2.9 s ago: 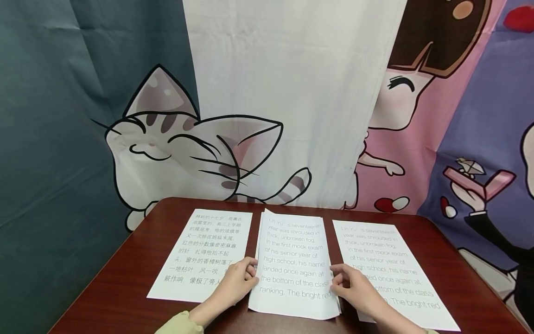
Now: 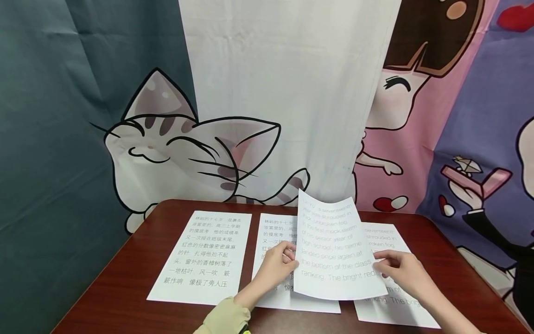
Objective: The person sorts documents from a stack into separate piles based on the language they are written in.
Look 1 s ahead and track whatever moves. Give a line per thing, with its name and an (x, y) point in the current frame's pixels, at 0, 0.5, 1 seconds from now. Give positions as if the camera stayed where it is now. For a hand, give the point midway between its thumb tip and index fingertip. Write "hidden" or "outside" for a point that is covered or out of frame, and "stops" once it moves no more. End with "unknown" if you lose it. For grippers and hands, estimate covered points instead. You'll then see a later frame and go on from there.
paper sheet with English text: (335, 247) (350, 242) (367, 240)
left hand: (296, 258) (312, 255) (329, 257)
right hand: (376, 264) (396, 259) (419, 259)

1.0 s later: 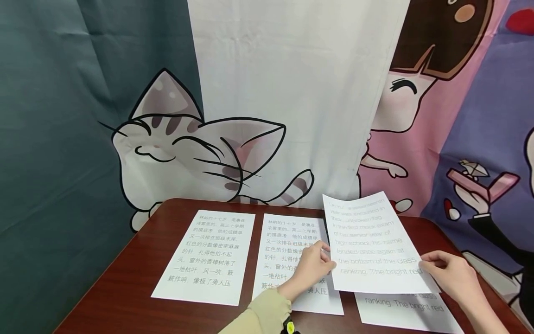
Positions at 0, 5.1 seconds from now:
paper sheet with English text: (371, 242) (389, 271)
left hand: (333, 259) (356, 289)

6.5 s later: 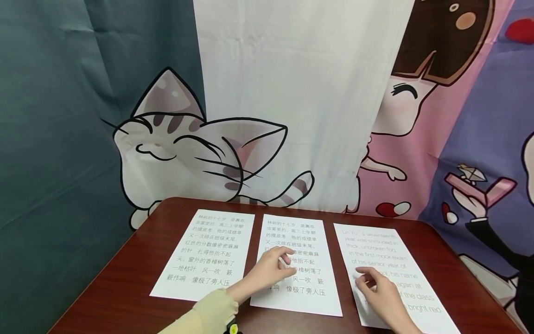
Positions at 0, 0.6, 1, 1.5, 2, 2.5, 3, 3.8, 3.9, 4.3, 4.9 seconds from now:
left hand: (295, 263) (269, 266) (259, 270) (258, 274) (258, 277) (258, 277) (257, 279) (257, 276) stops
right hand: (359, 278) (339, 283) (337, 284) (335, 287) (332, 289) stops

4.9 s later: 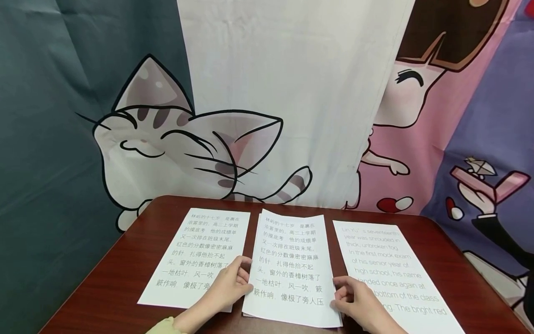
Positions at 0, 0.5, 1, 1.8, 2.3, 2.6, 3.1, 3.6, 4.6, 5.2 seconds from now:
paper sheet with Chinese text: (293, 265) (292, 264) (289, 258) (275, 244) (259, 237) (248, 230) (229, 231) (214, 234) (204, 253) (203, 254)
left hand: (252, 278) (250, 284) (245, 282) (229, 272) (212, 266) (199, 259) (179, 255) (163, 260) (152, 271) (154, 273)
right hand: (332, 296) (332, 301) (332, 297) (316, 287) (299, 281) (287, 273) (266, 264) (250, 266) (234, 275) (234, 277)

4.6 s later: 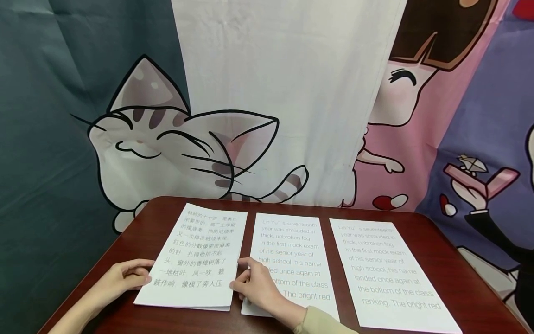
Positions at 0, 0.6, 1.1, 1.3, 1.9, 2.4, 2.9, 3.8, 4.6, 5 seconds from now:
left hand: (150, 272) (151, 274) (151, 276) (151, 276) (151, 276) (150, 276) (149, 275) (156, 268) (189, 256) (206, 256)
right hand: (232, 275) (232, 276) (232, 277) (232, 278) (232, 278) (232, 278) (235, 277) (257, 267) (286, 256) (303, 261)

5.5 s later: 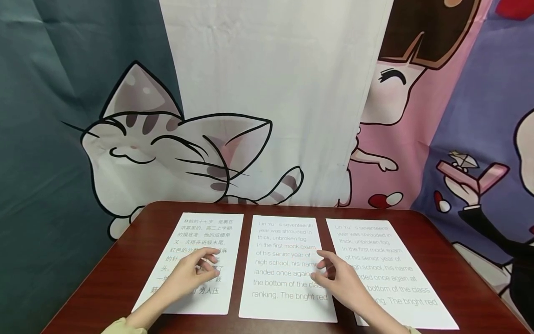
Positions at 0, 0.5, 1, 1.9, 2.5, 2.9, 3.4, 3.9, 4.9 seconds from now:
left hand: (218, 263) (235, 271) (241, 278) (246, 283) stops
right hand: (313, 266) (320, 273) (324, 278) (321, 284) (321, 284) (322, 282) (324, 280) stops

